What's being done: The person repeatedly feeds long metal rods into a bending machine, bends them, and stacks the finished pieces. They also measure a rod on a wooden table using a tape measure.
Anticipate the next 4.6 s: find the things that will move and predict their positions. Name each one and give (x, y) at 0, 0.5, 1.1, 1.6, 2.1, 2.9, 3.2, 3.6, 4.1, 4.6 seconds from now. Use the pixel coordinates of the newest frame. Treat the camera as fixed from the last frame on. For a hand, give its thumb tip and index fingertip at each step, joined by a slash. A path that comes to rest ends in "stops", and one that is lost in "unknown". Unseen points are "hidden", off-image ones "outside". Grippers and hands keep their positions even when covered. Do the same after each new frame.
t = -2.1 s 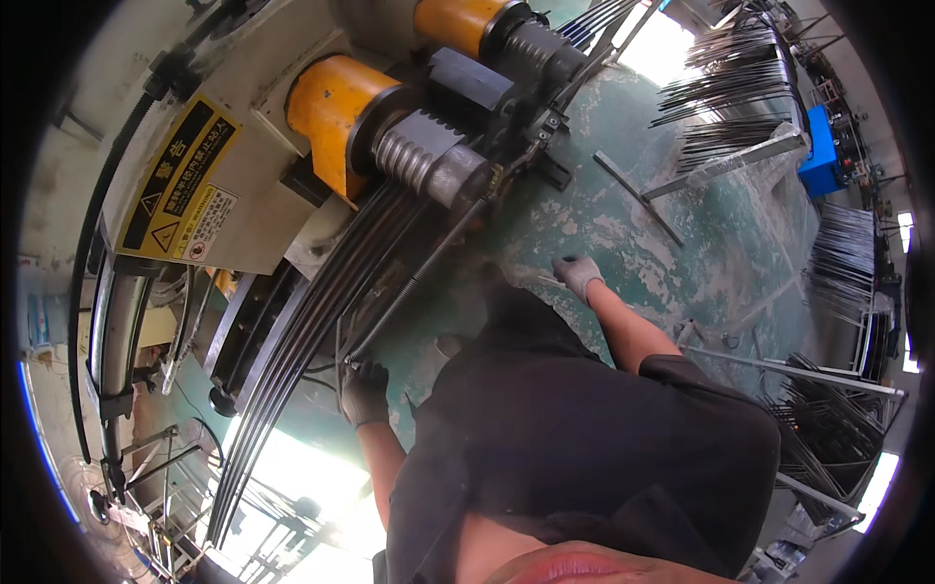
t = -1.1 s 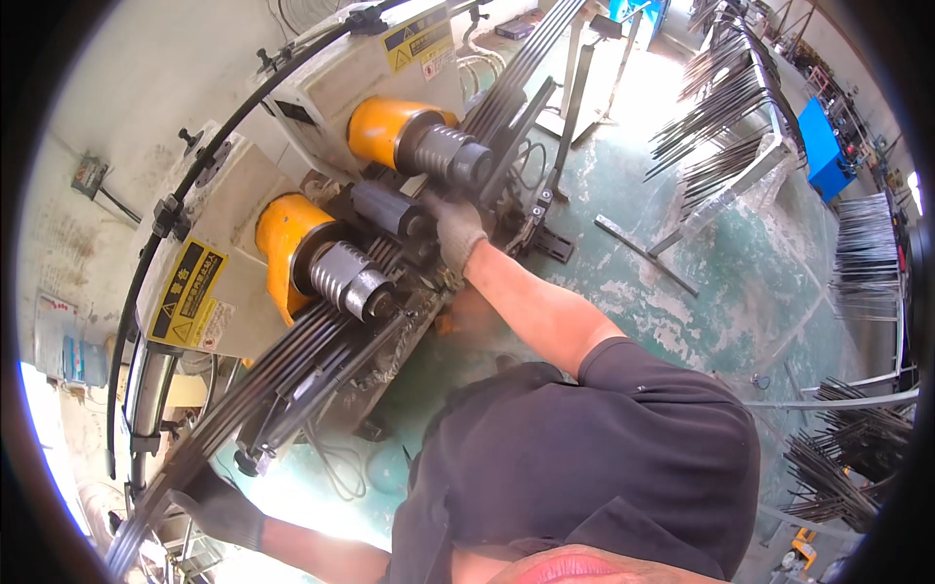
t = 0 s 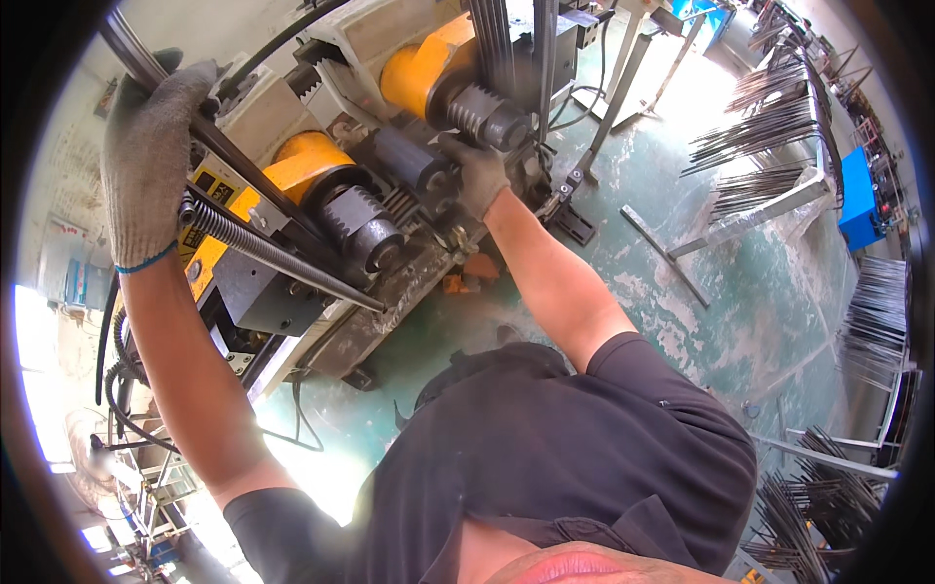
bundle of long dark metal rods: (435, 194) (434, 192) (433, 189) (431, 196) (426, 208) (424, 209) (440, 236) (743, 248) (817, 203) (765, 146)
left hand: (205, 69)/(183, 70) (203, 65)/(182, 71) (168, 32)/(163, 30) (128, 64)/(136, 74) (134, 127)/(127, 126) (111, 157)/(121, 144) unknown
right hand: (446, 141)/(444, 136) (447, 138)/(443, 139) (447, 143)/(442, 141) (447, 147)/(445, 143) (447, 159)/(444, 153) (445, 158)/(436, 160) (493, 170)/(485, 174) (743, 212)/(737, 217) (820, 176)/(827, 176) (736, 223)/(739, 212)

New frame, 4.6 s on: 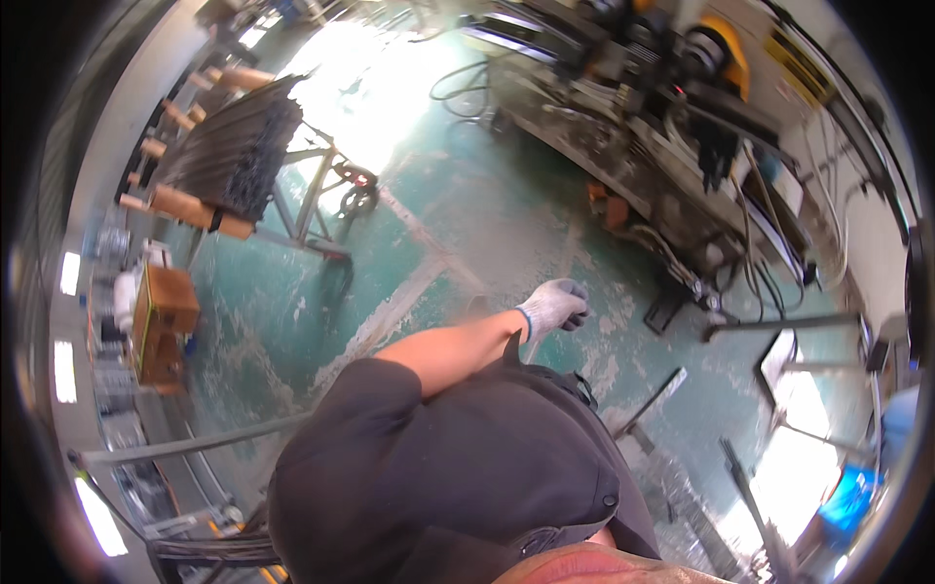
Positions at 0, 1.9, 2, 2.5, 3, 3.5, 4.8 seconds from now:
bundle of long dark metal rods: hidden hidden hidden (209, 147) (207, 147) (211, 145) (531, 41)
left hand: (582, 304)/(584, 298) (283, 229)/(288, 225) (281, 229)/(286, 225) (276, 252)/(277, 251) (200, 223)/(205, 220) (204, 145)/(214, 140) outside
right hand: (684, 459)/(695, 468) (233, 153)/(244, 142) (234, 153)/(244, 142) (234, 147)/(244, 144) (235, 143)/(251, 139) (315, 139)/(310, 126) (651, 99)/(652, 101)

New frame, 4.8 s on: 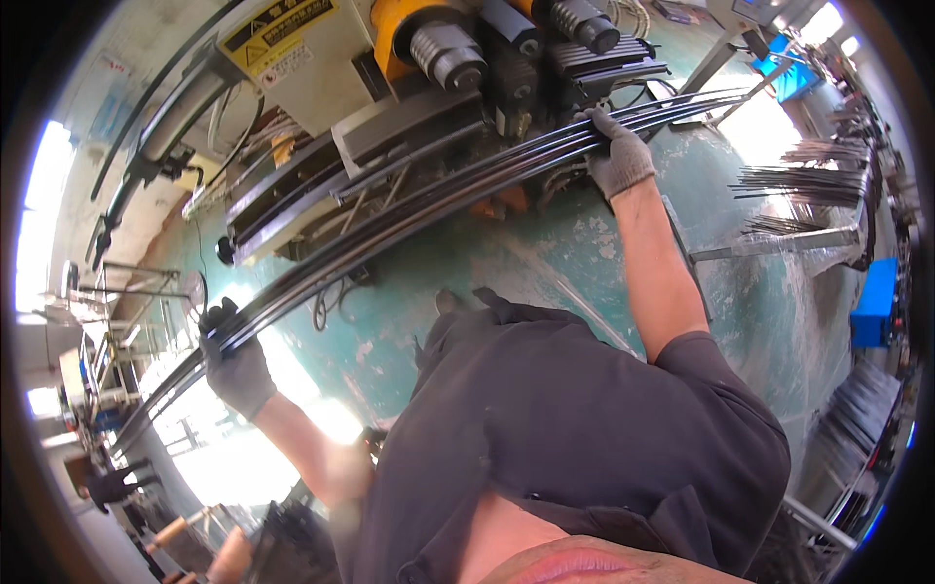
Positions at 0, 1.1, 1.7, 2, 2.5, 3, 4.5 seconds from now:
bundle of long dark metal rods: (453, 187) (480, 117) (497, 111) (473, 90) (472, 99) (228, 161) (514, 78)
left hand: (208, 337)/(210, 318) (238, 225)/(244, 212) (253, 211)/(264, 195) (253, 212)/(263, 199) (258, 208)/(268, 203) (163, 340)/(166, 329) (327, 291)/(322, 279)
right hand: (598, 112)/(593, 111) (544, 63)/(535, 73) (563, 72)/(554, 88) (598, 130)/(578, 133) (545, 179)/(548, 182) (534, 260)/(534, 269) (530, 210)/(532, 203)

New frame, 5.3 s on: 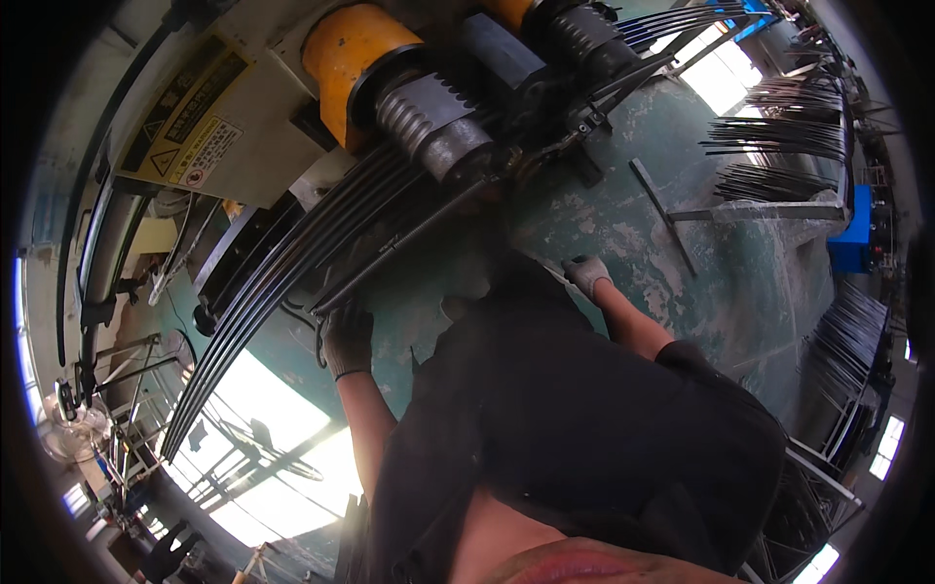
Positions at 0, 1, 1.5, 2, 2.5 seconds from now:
bundle of long dark metal rods: (508, 111) (518, 112) (538, 105) (520, 98) (516, 107)
left hand: (361, 312)/(360, 300) (186, 326)/(179, 317) unknown
right hand: (565, 260)/(571, 271) (534, 67)/(522, 66) (525, 56)/(523, 54) stops

